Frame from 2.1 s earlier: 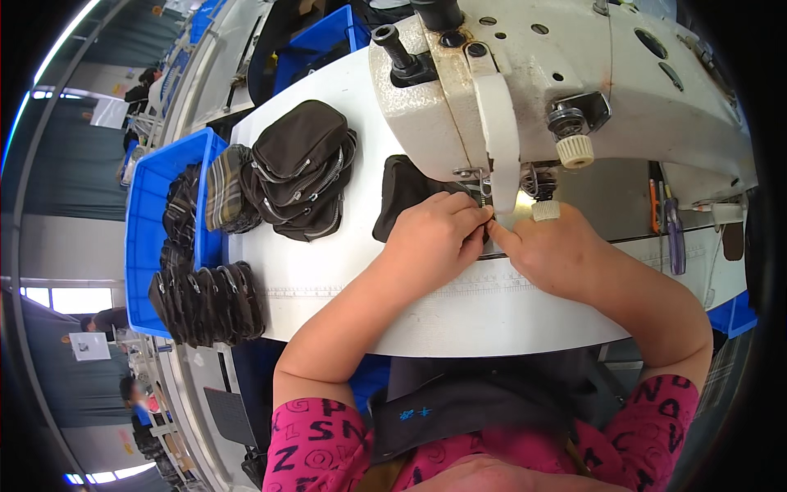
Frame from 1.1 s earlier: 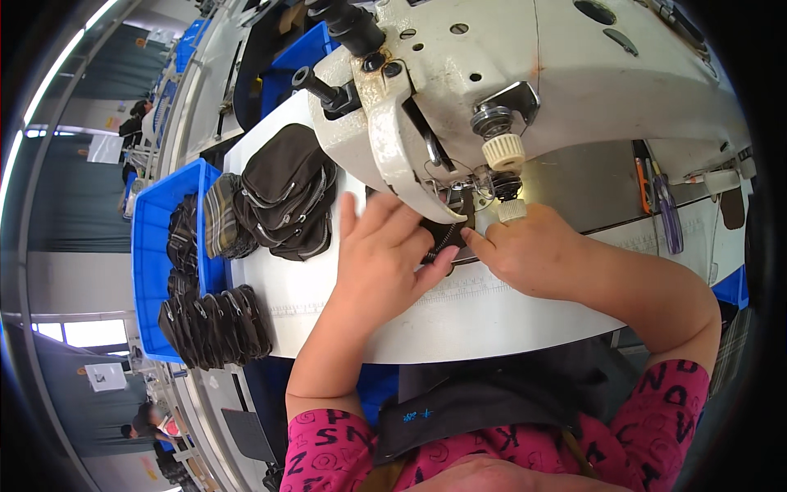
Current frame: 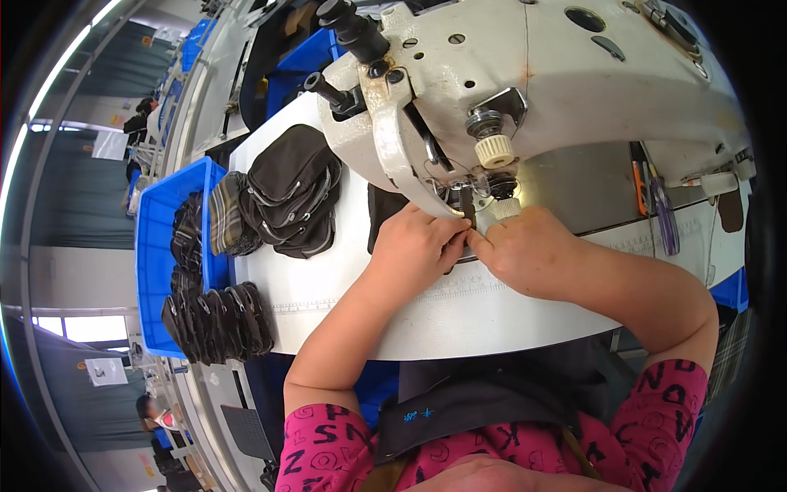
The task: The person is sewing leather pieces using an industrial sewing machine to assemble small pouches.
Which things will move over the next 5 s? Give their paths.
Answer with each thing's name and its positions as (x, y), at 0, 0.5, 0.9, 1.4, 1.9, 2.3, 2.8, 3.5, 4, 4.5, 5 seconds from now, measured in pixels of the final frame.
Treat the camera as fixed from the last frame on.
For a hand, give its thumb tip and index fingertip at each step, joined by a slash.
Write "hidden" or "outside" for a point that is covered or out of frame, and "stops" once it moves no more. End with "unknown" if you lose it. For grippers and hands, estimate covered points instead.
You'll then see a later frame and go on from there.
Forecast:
left hand: (457, 236)/(461, 226) (464, 240)/(468, 229) (464, 253)/(474, 229) (460, 228)/(468, 207) (448, 215)/(450, 210) (445, 215)/(447, 198) (448, 216)/(450, 207) (454, 225)/(456, 217) (456, 234)/(468, 214) (462, 226)/(463, 207) (457, 222)/(463, 206)
right hand: (497, 256)/(487, 240) (502, 265)/(486, 245) (506, 266)/(492, 250) (503, 244)/(483, 221) (502, 238)/(477, 214) (496, 242)/(471, 217) (499, 245)/(483, 224) (495, 247)/(485, 233) (502, 251)/(480, 225) (501, 237)/(478, 206) (500, 245)/(474, 217)

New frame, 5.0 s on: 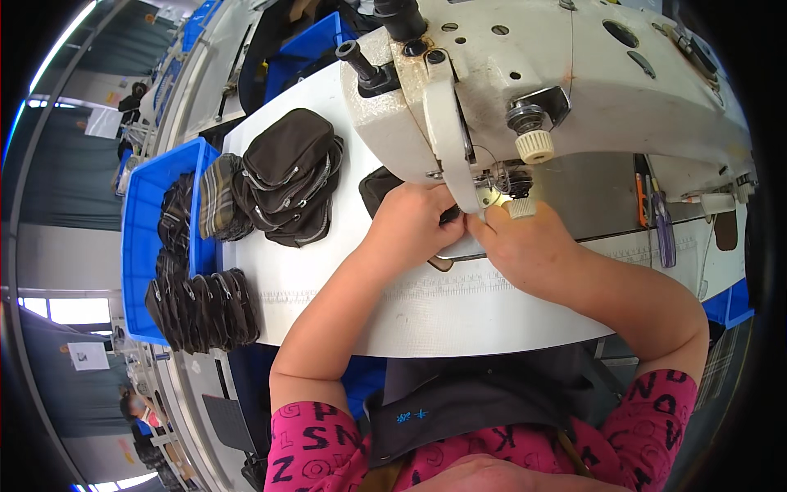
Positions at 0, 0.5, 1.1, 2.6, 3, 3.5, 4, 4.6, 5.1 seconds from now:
dark brown zip pouch with grey backing: (393, 194) (392, 192) (408, 214) (441, 237) (430, 237) (430, 237) (433, 240) (447, 249) (447, 249)
left hand: (459, 218)/(465, 203) (459, 231)/(465, 204) (459, 222)/(461, 202) (438, 192)/(433, 168) (426, 191)/(416, 176) (419, 183)/(416, 164) (403, 188)/(404, 172) (450, 220)/(462, 199) (454, 217)/(460, 195)
right hand: (500, 245)/(476, 215) (501, 245)/(475, 214) (504, 243)/(482, 211) (486, 260)/(480, 254) stops

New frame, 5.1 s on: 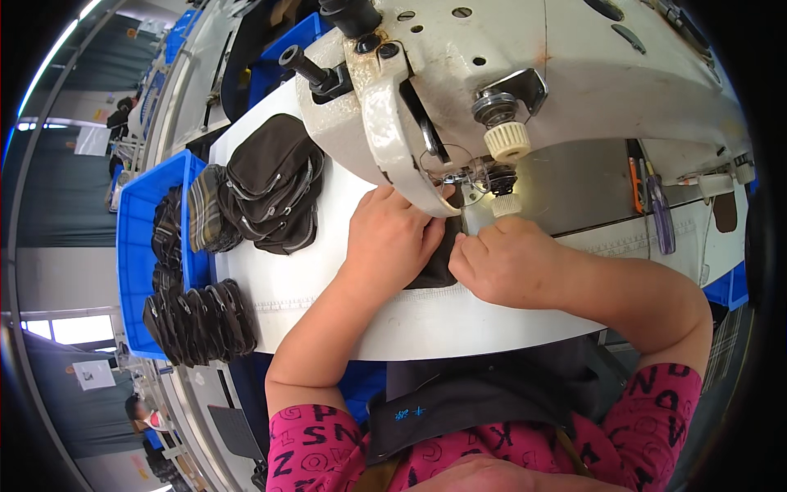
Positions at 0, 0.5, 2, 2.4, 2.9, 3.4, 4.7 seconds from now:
dark brown zip pouch with grey backing: (435, 248) (433, 246) (429, 242) (420, 237) stops
left hand: (440, 216)/(444, 192) (433, 212)/(436, 191) (435, 221)/(440, 205) (416, 199)/(409, 183) (416, 197)/(402, 177) (417, 194)/(408, 189) (416, 191)/(407, 173)
right hand: (477, 260)/(472, 253) (476, 262)/(477, 254) (491, 229)/(464, 195) (492, 245)/(488, 229) (474, 262)/(462, 246) (477, 267)/(461, 252) (484, 266)/(472, 252)

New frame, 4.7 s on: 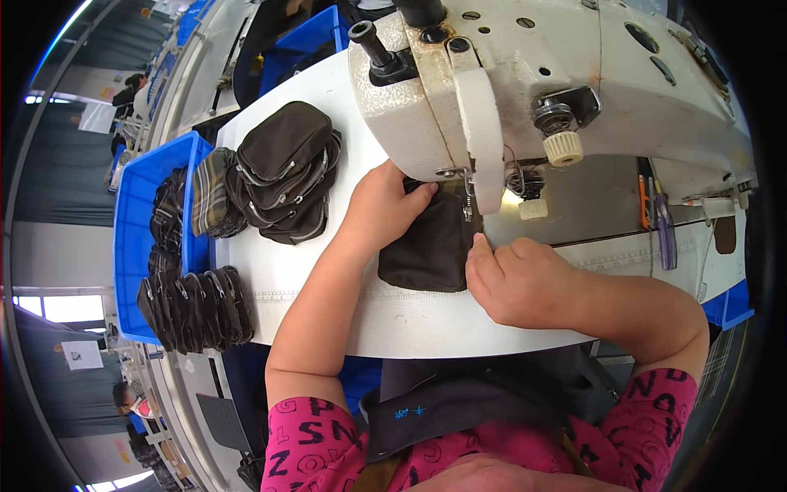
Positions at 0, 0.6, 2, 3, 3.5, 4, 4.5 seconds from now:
dark brown zip pouch with grey backing: (429, 236) (437, 232) (433, 227) (428, 203) (424, 186) (420, 200) (380, 296)
left hand: (431, 190)/(423, 171) (431, 186)/(423, 161) (424, 198)/(416, 158) (455, 232)/(472, 205) (448, 241)/(465, 192) (470, 271)/(455, 210) (398, 349)/(412, 324)
right hand: (494, 269)/(484, 255) (500, 260)/(491, 245) (502, 268)/(492, 246) (505, 258)/(488, 230) (507, 251)/(487, 222) (502, 239)/(491, 219) (486, 223)/(483, 218)

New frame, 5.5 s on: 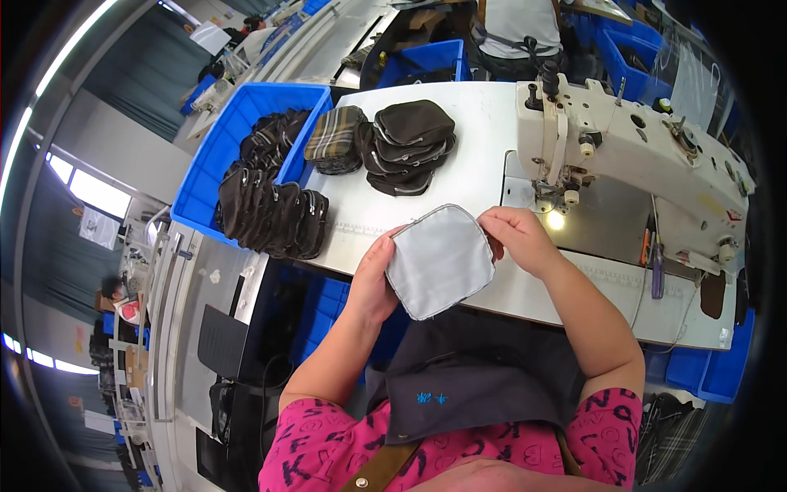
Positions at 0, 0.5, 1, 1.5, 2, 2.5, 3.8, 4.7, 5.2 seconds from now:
dark brown zip pouch with grey backing: (439, 261) (429, 251) (383, 227) (225, 184) (229, 196) stops
dark brown zip pouch piece: (414, 123) (414, 123) (414, 123) (414, 123) (414, 123) (414, 123) (414, 126) (458, 249) (457, 267)
plaid fabric panel: (333, 133) (333, 133) (333, 133) (333, 133) (333, 133) (341, 132) (467, 238) (527, 235) (527, 235)
left hand: (389, 236)/(412, 226) (377, 233)/(398, 219) (335, 217)/(348, 201) (208, 200)/(207, 184) (239, 202)/(238, 194) (326, 135)/(324, 135) (402, 125)/(378, 132) (452, 249)/(449, 177) (446, 259)/(440, 239)
right hand: (480, 221)/(472, 235) (474, 241)/(485, 253) (489, 232)/(481, 232) (484, 235)/(478, 238) (482, 243)/(478, 244) (479, 243)/(478, 243) (479, 253)/(469, 237) (465, 242)/(464, 219) (470, 258)/(465, 240)

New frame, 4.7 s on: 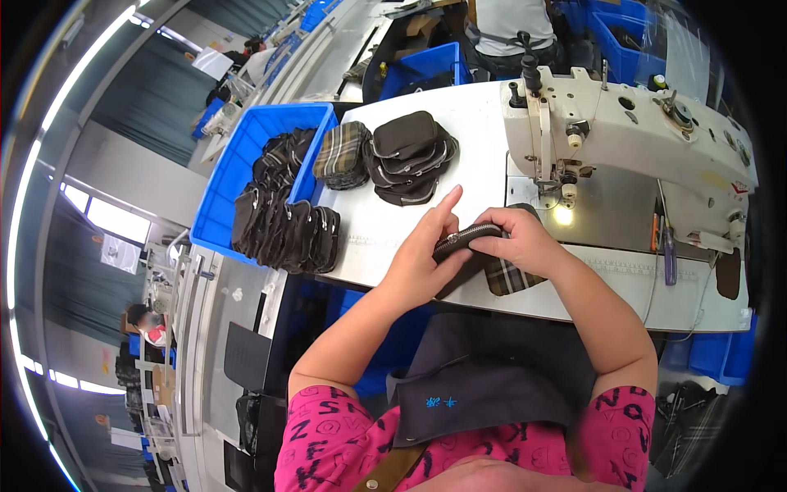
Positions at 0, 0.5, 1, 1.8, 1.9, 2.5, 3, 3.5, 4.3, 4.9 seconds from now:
dark brown zip pouch piece: (465, 256) (464, 274) (471, 282) (457, 281) (459, 284) (443, 290) (470, 271) (501, 246) stops
plaid fabric panel: (513, 256) (513, 256) (513, 256) (513, 256) (513, 256) (515, 249) (512, 239) hidden hidden hidden
left hand: (460, 256)/(450, 186) (453, 267)/(446, 248) (459, 252)/(453, 255) (459, 257)/(444, 256) (471, 264)/(451, 258) (435, 242)/(439, 251) (483, 215)/(487, 226) (529, 215)/(525, 215) (520, 224)/(517, 210) (517, 217)/(514, 208)
right hand: (472, 249)/(470, 226) (476, 264)/(471, 246) (474, 260)/(470, 260) (471, 277)/(473, 281) (471, 278)/(475, 283) (523, 274)/(509, 246) (512, 291)/(496, 270) (527, 283)/(520, 253) (539, 288)/(536, 268) (540, 289)/(536, 267)

